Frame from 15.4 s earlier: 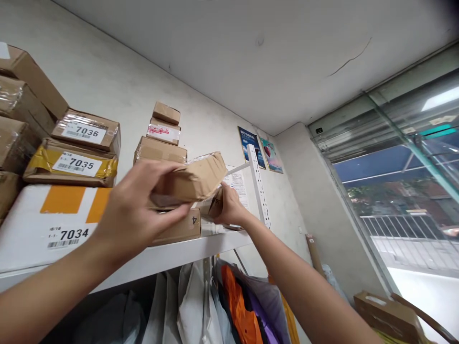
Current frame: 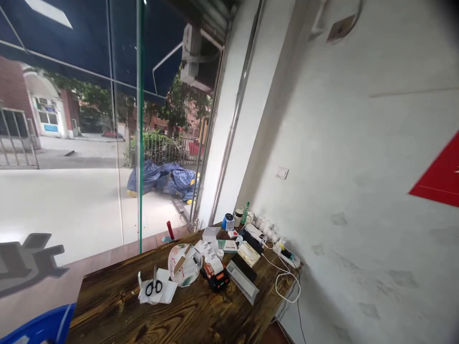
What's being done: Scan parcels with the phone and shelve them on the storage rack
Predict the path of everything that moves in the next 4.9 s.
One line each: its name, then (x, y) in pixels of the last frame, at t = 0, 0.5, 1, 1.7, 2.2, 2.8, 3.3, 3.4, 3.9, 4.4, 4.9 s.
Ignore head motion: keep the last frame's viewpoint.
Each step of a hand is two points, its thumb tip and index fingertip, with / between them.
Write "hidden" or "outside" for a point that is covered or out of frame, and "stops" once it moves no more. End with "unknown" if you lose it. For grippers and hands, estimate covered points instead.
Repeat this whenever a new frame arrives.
black and orange label printer: (217, 277) (221, 276) (226, 270) (231, 262) (231, 262) (231, 262) (231, 262) (231, 262) (231, 262) (227, 285) (229, 283)
strip of white printed labels: (212, 257) (212, 257) (212, 257) (211, 255) (217, 250) (216, 246) (215, 247) (214, 247) (215, 247) (203, 247) (216, 243)

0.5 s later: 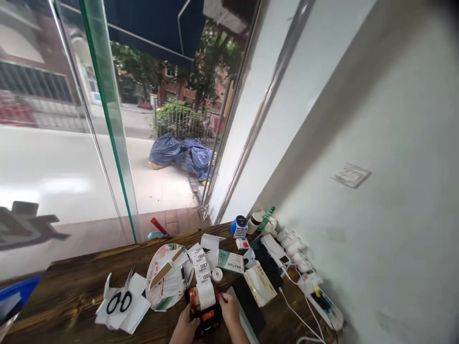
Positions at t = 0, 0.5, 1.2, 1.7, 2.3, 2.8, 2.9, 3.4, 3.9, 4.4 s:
black and orange label printer: (207, 313) (213, 316) (221, 316) (221, 316) (221, 316) (221, 316) (221, 316) (221, 316) (213, 330) (216, 331)
strip of white printed labels: (202, 275) (202, 275) (202, 272) (211, 269) (210, 264) (207, 266) (207, 267) (208, 266) (188, 266) (205, 275)
left hand: (196, 322)/(198, 304) (187, 339)/(182, 310) (188, 313)/(189, 306) (196, 296)/(198, 304) (190, 304)/(196, 292) (196, 307)/(198, 292) (201, 302)/(200, 287) (203, 297)/(206, 296) (187, 279)/(185, 296) (196, 323)/(194, 308)
right hand: (217, 291)/(216, 295) (211, 308)/(212, 308) (197, 295)/(196, 299) unknown

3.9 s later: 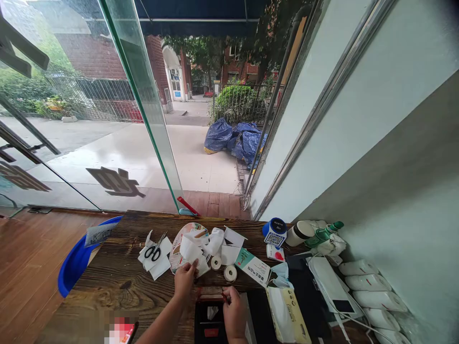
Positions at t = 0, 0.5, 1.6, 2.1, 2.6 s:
strip of white printed labels: (196, 250) (203, 268) (143, 341) outside outside
left hand: (201, 260)/(198, 273) (196, 303)/(199, 289) (153, 328)/(158, 326) (132, 338)/(142, 327) outside/(144, 321)
right hand: (227, 298)/(221, 293) (211, 278)/(205, 271) (175, 292)/(180, 285) (141, 329)/(172, 291) (137, 332)/(173, 290)

